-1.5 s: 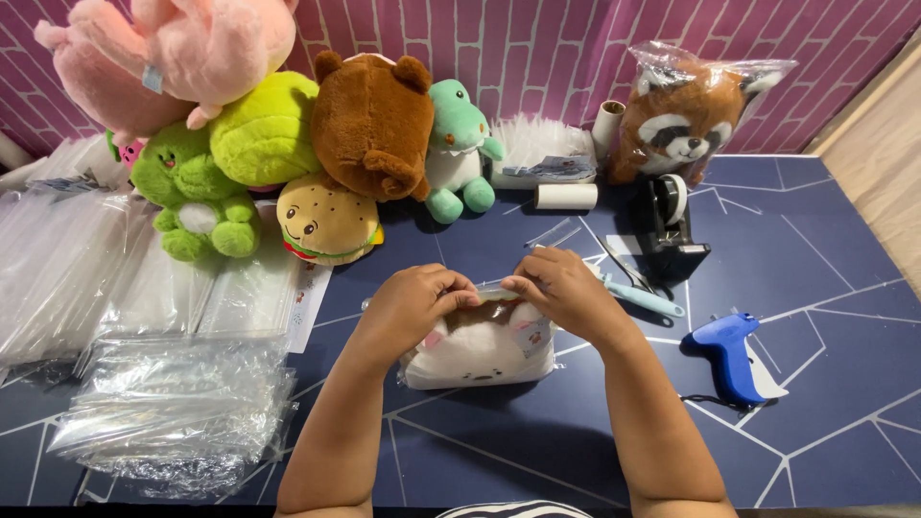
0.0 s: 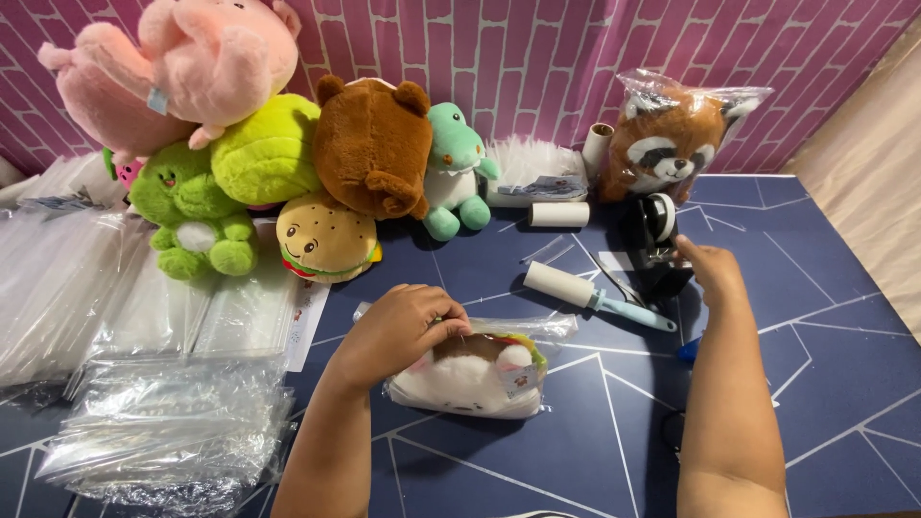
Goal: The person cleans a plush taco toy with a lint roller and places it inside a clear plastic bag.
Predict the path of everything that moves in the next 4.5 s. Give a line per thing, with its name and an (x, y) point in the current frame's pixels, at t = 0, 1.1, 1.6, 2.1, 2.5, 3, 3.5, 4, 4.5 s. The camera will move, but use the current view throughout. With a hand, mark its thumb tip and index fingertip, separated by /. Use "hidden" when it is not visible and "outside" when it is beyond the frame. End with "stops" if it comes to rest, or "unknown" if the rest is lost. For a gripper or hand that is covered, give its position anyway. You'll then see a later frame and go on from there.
plush taco toy in clear plastic bag: (468, 371) (480, 385) (468, 410) (464, 419) (470, 422) (470, 422) (470, 431) stops
piece of clear tape: hidden hidden (680, 271) (570, 318) (447, 421) (441, 434) stops
left hand: (471, 323)/(462, 330) (467, 351)/(470, 348) (444, 422)/(435, 417) (447, 432)/(436, 426) (446, 433)/(431, 431) (444, 436)/(429, 431) (440, 442)/(421, 444) (440, 440)/(438, 435) (442, 440)/(441, 434)
right hand: (678, 239)/(676, 256) (687, 274)/(686, 299) (684, 273)/(686, 300) (569, 322)/(570, 320) (449, 418)/(473, 378) (440, 432)/(467, 404) (435, 441)/(465, 412) (438, 432)/(466, 413) (432, 440)/(455, 385)

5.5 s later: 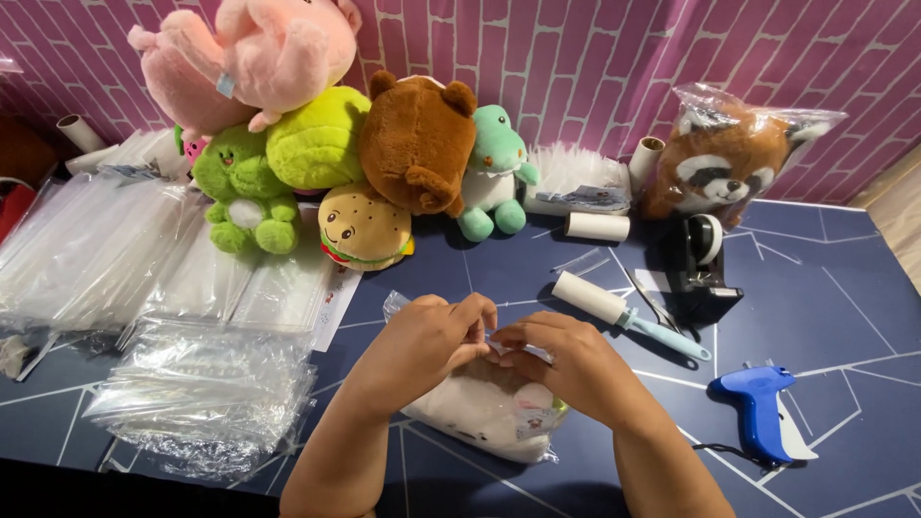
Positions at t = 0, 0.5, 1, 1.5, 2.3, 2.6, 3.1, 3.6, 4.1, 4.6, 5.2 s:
plush taco toy in clear plastic bag: (482, 401) (489, 388) (484, 384) (483, 386) (485, 392) (495, 390) (491, 384) (487, 384) stops
left hand: (488, 351)/(487, 328) (490, 337)/(487, 334) (481, 320)/(483, 334) (481, 317)/(485, 337) (482, 349)/(481, 340) (442, 345)/(439, 335) (432, 335)/(431, 344) (427, 331)/(431, 336) (420, 340)/(422, 331) stops
right hand: (505, 360)/(496, 343) (506, 333)/(495, 319) (499, 330)/(489, 327) (495, 332)/(494, 330) (545, 358)/(543, 327) (559, 351)/(561, 338) (564, 351)/(575, 347) (562, 349)/(563, 332) (563, 346)/(562, 335) (564, 343)/(560, 337) (570, 347)/(573, 346)

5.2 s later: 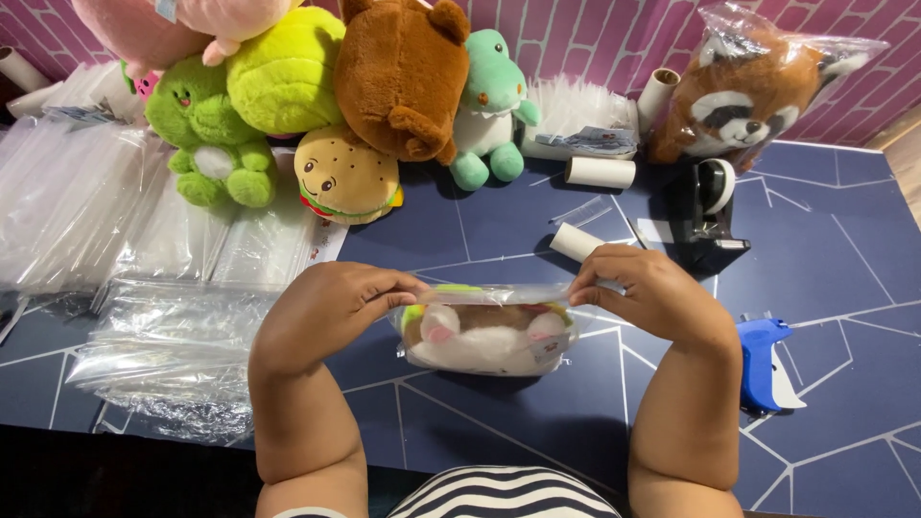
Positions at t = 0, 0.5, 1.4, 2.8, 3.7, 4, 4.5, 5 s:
plush taco toy in clear plastic bag: (485, 332) (495, 310) (491, 283) (513, 274) (632, 303) (861, 238) (893, 173) (861, 138)
left hand: (413, 291)/(420, 291) (425, 259)/(429, 217) (503, 308)/(472, 252) (469, 313)/(454, 281) (551, 333)/(531, 259) (504, 302)/(487, 254) (469, 271)/(460, 246) (465, 265)/(458, 247)
right hand: (573, 300)/(576, 299) (567, 264)/(563, 236) (514, 309)/(516, 260) (563, 299)/(620, 229) (654, 371)/(704, 327) (864, 322)/outside (890, 230)/outside (858, 187)/(920, 172)

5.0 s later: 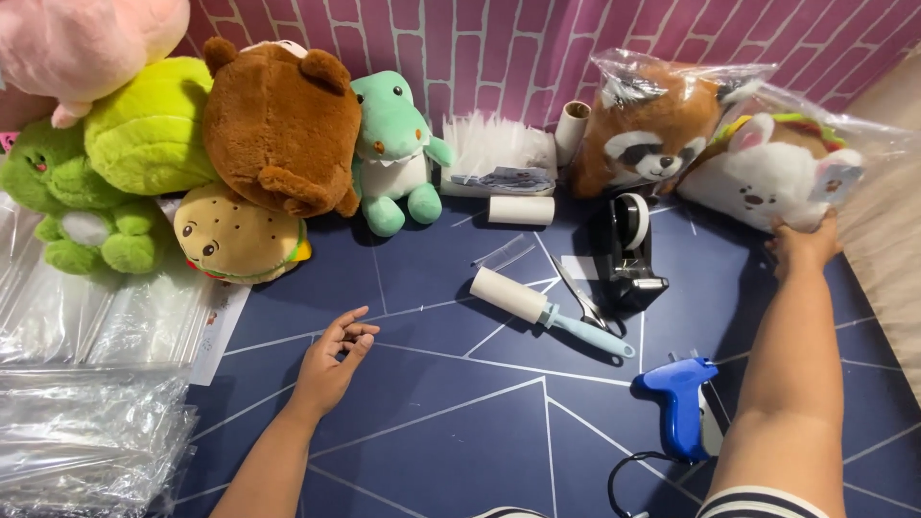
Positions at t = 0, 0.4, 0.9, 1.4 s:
plush taco toy in clear plastic bag: (771, 170) (763, 149) (731, 179) (731, 179)
left hand: (369, 335)/(368, 312) (373, 340)/(374, 317) (359, 362)/(361, 332) (170, 457)/(117, 428)
right hand: (775, 215)/(830, 199) (748, 202)/(795, 166) (700, 296)/(728, 284) (414, 470)/(405, 473)

